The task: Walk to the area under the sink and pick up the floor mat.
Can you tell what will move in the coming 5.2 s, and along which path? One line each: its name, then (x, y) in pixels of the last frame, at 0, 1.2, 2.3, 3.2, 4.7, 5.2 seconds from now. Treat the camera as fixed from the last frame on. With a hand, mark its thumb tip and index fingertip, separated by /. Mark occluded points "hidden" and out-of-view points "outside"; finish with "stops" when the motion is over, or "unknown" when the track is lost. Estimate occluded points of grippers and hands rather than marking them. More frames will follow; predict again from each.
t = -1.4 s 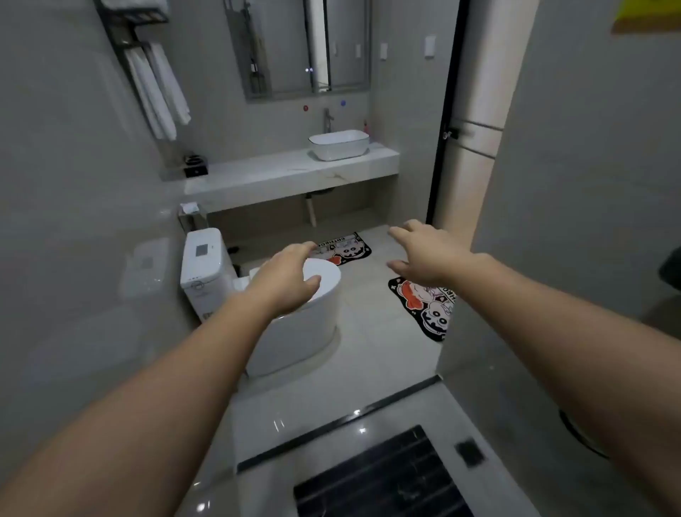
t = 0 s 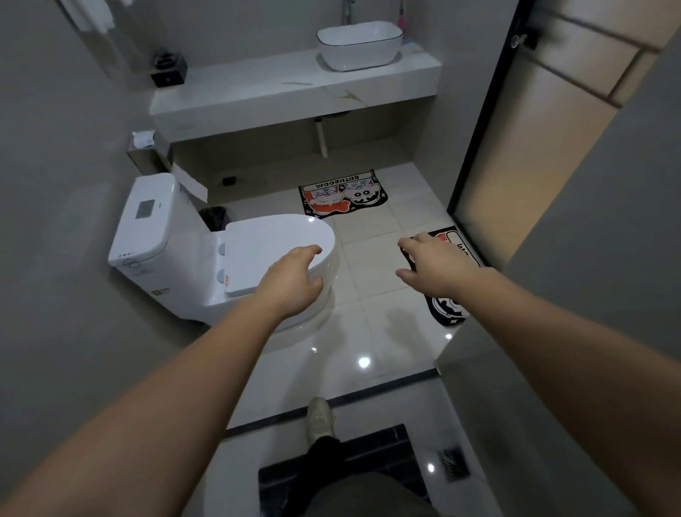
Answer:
left hand: (317, 276)/(316, 245) (314, 187)/(315, 171) (333, 132)/(330, 119) (330, 110)/(329, 101) (322, 117)/(323, 113) (334, 153)/(334, 148)
right hand: (397, 270)/(401, 243) (374, 183)/(382, 170) (376, 118)/(377, 110) (366, 95)/(368, 93) (353, 109)/(356, 110) (355, 152)/(356, 152)

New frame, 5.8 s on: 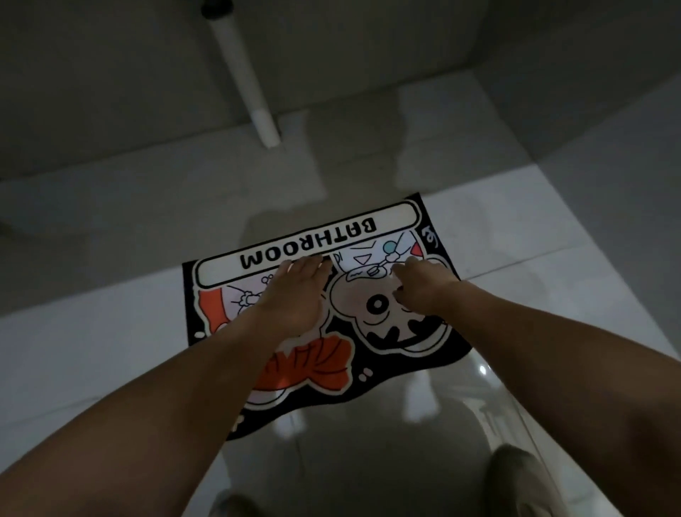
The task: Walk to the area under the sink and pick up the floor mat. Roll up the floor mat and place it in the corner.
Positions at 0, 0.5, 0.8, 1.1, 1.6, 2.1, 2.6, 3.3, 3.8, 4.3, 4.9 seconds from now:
cartoon bathroom floor mat: (326, 310) (326, 310) (332, 312) (331, 309) (386, 292) (403, 289) (380, 273) (382, 276) (382, 275) (375, 255) (376, 256)
left hand: (320, 293)/(328, 252) (346, 291)/(356, 254) (346, 284)/(360, 248) (354, 260)/(368, 222) (378, 227)/(371, 197) (385, 218)/(396, 196) (327, 185)/(359, 178) (325, 192)/(330, 179) (320, 186)/(325, 168) (327, 181)/(330, 172) (337, 179)/(337, 164)
right hand: (393, 290)/(396, 268) (438, 304)/(444, 283) (424, 300)/(437, 291) (438, 280)/(438, 267) (436, 218)/(418, 205) (448, 218)/(440, 188) (453, 175)/(426, 166) (461, 175)/(415, 137) (448, 175)/(427, 136) (448, 175)/(438, 157) (432, 177)/(426, 149)

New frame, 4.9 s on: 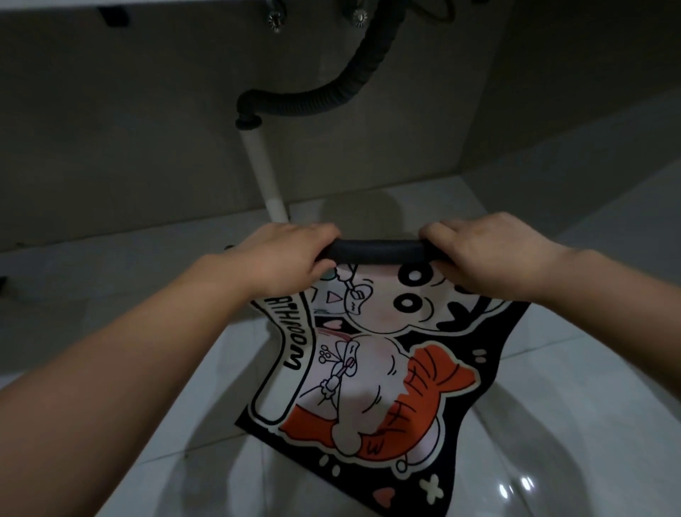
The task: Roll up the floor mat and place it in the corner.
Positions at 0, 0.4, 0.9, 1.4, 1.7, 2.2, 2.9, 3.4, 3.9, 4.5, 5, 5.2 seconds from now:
cartoon bathroom floor mat: (375, 335) (374, 337) (367, 315) (359, 320) (367, 313) (371, 305) (367, 291) (387, 283) (363, 284) (362, 279) (360, 275) (360, 270)
left hand: (339, 257)/(339, 243) (337, 256)/(348, 232) (325, 251)/(332, 237) (347, 264)/(339, 247) (355, 265)/(354, 225) (355, 270)/(357, 250) (356, 267)/(356, 252) (349, 289)/(349, 267) (353, 275)/(354, 250) (337, 274)/(345, 253) (338, 267)/(343, 249) (338, 275)/(342, 254)
right hand: (427, 259)/(420, 234) (419, 263)/(397, 221) (430, 262)/(424, 242) (395, 263)/(395, 244) (403, 258)/(398, 233) (393, 288)/(379, 243) (387, 307)/(375, 261) (402, 257)/(397, 246) (393, 277)/(386, 259) (388, 298)/(375, 272) (382, 289)/(372, 252) (389, 291)/(389, 270)

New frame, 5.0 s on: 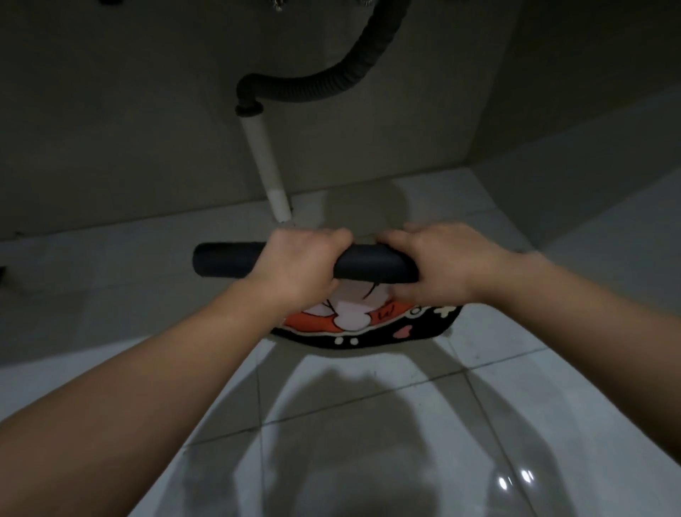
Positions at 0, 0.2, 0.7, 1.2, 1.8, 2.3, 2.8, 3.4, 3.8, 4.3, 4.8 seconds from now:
cartoon bathroom floor mat: (364, 272) (364, 267) (362, 276) (374, 271) (375, 269) (365, 267) (388, 276) (455, 309) (448, 334) (458, 322) (515, 276)
left hand: (341, 263)/(347, 244) (340, 271)/(345, 249) (339, 272)/(344, 252) (360, 303)/(353, 269) (360, 297)/(351, 259) (345, 279)/(341, 247) (363, 305)/(364, 264) (463, 345)/(438, 307) (456, 353)/(440, 320) (456, 345)/(451, 329) (478, 291)/(464, 252)
right hand: (387, 287)/(377, 247) (395, 289)/(395, 266) (386, 298)/(382, 249) (406, 280)/(399, 254) (401, 275)/(404, 252) (410, 288)/(411, 264) (455, 291)/(440, 263) (399, 197)/(401, 215) (376, 218)/(380, 241) (403, 204)/(411, 240) (567, 302)/(557, 285)

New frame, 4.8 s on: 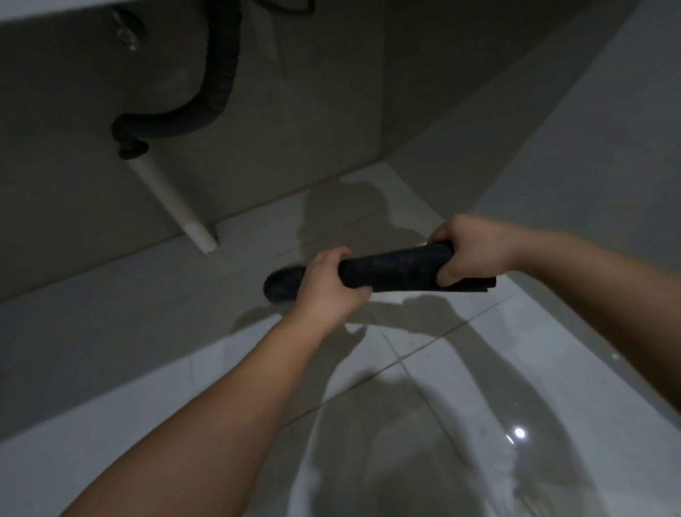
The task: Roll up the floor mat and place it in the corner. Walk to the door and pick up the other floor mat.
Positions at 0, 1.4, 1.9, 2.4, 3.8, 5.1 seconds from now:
cartoon bathroom floor mat: (380, 272) (458, 206) (452, 203) (445, 199) hidden hidden
left hand: (370, 289)/(354, 253) (464, 244)/(455, 239) (454, 246)/(451, 246) (499, 274)/(489, 279) unknown
right hand: (436, 284)/(429, 269) (488, 257)/(482, 249) (476, 259)/(469, 250) (532, 293)/(532, 294) unknown

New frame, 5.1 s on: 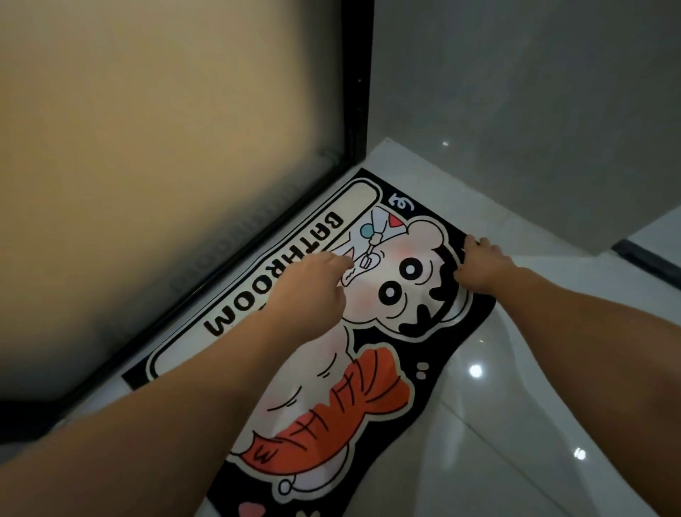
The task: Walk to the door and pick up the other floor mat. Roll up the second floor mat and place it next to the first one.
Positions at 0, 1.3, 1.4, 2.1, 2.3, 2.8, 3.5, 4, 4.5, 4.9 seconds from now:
cartoon bathroom floor mat: (335, 336) (371, 367) (370, 370) (341, 391) (310, 446) (289, 454) (266, 472) (287, 396) (271, 349) (261, 383)
left hand: (339, 278)/(352, 252) (362, 275)/(367, 204) (358, 288)/(361, 203) (261, 213)/(275, 209) (249, 240)/(258, 222) (171, 253)/(218, 222) (177, 245)/(200, 220) (188, 226)/(192, 205) (219, 232)/(210, 212) (252, 240)/(240, 208)
right hand: (455, 273)/(469, 241) (508, 220)/(450, 192) (498, 218)/(436, 192) (380, 210)/(379, 157) (384, 195)/(394, 167) (434, 191)/(337, 148) (392, 220)/(360, 153) (405, 197)/(387, 166) (369, 211)/(366, 185) (385, 201)/(323, 160)

